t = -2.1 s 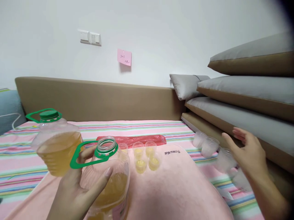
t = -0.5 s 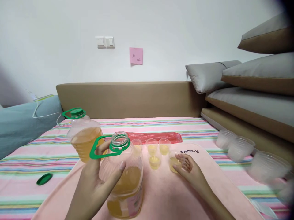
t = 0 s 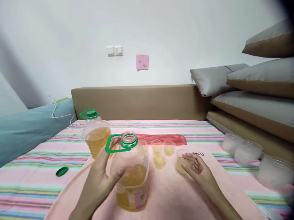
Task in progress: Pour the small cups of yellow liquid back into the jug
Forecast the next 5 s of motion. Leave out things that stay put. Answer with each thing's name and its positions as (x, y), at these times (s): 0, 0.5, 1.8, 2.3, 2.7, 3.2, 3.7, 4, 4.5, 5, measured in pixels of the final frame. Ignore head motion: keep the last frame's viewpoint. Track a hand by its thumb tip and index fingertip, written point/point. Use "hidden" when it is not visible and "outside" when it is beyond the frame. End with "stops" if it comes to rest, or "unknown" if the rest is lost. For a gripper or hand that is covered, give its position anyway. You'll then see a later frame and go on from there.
small clear plastic cup: (183, 162) (187, 164) (138, 133) (139, 131) (138, 130) (137, 129) (136, 129) stops
left hand: (123, 161)/(121, 143) (69, 157)/(79, 166) (116, 176)/(115, 158) (116, 181)/(114, 158) (114, 171)/(115, 158) stops
right hand: (183, 162)/(186, 156) (185, 163)/(188, 155) (142, 139)/(144, 125) (141, 140)/(141, 121) (141, 139)/(141, 121) (140, 138)/(139, 120) (139, 138)/(138, 120) (138, 138)/(136, 120) stops

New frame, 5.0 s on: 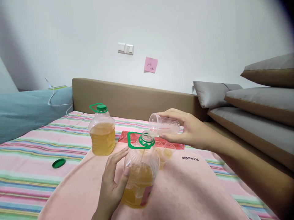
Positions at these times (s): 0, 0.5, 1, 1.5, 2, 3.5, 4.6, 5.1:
small clear plastic cup: (164, 125) (163, 125) (162, 124) (161, 124) (161, 123) (156, 121) stops
right hand: (160, 135)/(154, 118) (161, 135)/(152, 117) (159, 135)/(150, 117) (158, 134)/(148, 114) (156, 135)/(150, 116) (152, 126)/(156, 122) (147, 120)/(160, 126) (151, 121)/(155, 123)

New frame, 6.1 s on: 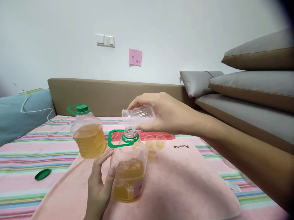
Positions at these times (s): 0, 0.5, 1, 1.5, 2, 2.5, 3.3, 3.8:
small clear plastic cup: (138, 117) (135, 119) (132, 120) (131, 119) (132, 120) (131, 120) (131, 120) (139, 118)
right hand: (140, 125)/(129, 114) (142, 119)/(125, 117) (145, 116)/(123, 119) (139, 122)/(122, 119) (142, 121)/(124, 120) (143, 117)/(123, 121) (141, 115)/(123, 118) (138, 126)/(130, 115)

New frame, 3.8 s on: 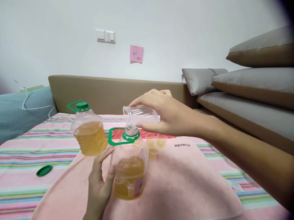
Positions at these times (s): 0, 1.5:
right hand: (138, 124)/(131, 112) (125, 115)/(142, 115)

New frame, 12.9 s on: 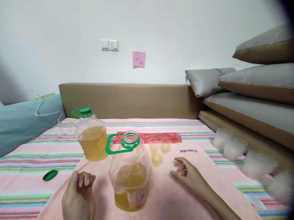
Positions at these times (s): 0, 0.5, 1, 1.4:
small clear plastic cup: (156, 159) (156, 159) (157, 158) (173, 164)
right hand: (172, 170)/(174, 161) (156, 165)/(159, 154) (157, 161)/(160, 154) (171, 163)/(175, 155)

